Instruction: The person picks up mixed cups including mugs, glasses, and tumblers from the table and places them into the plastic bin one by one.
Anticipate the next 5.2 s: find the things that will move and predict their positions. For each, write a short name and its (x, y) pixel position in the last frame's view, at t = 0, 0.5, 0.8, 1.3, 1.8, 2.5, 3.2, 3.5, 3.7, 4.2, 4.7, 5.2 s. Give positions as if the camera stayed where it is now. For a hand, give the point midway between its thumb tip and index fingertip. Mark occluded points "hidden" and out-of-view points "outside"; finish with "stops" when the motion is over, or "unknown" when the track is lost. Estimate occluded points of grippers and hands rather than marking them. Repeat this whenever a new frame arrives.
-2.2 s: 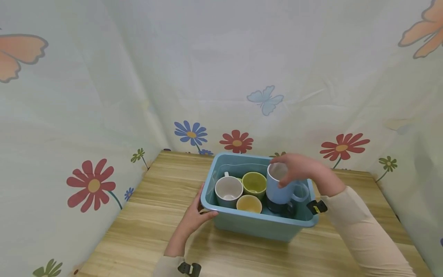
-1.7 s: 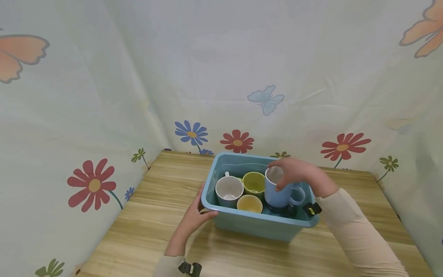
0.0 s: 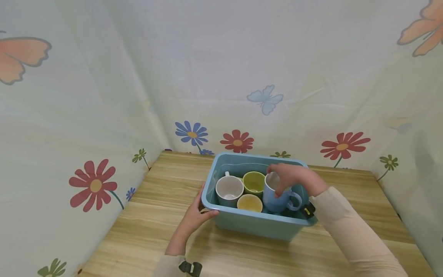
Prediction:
light blue mug: (275, 193) (275, 194) (274, 194) (276, 195) (277, 198) (277, 200) (277, 200) (276, 202) (276, 203) stops
right hand: (264, 184) (264, 185) (264, 186) (264, 188) (264, 192) (264, 194) (264, 197) (264, 199) (264, 200) (264, 202) stops

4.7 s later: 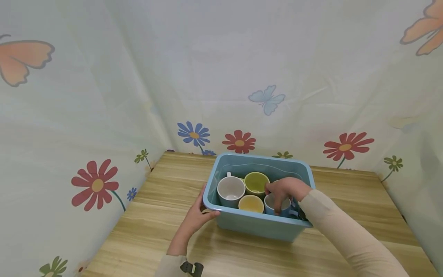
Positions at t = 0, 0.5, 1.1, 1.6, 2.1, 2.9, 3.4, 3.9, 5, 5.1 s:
right hand: (266, 204) (265, 205) (265, 206) (265, 206) (264, 207) (263, 210) stops

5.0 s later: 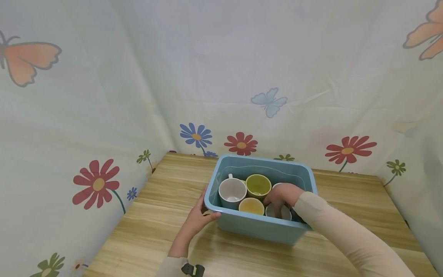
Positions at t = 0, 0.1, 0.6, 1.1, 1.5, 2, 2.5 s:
right hand: (266, 215) (266, 214) (266, 206) (265, 200) (264, 193) (267, 181) unknown

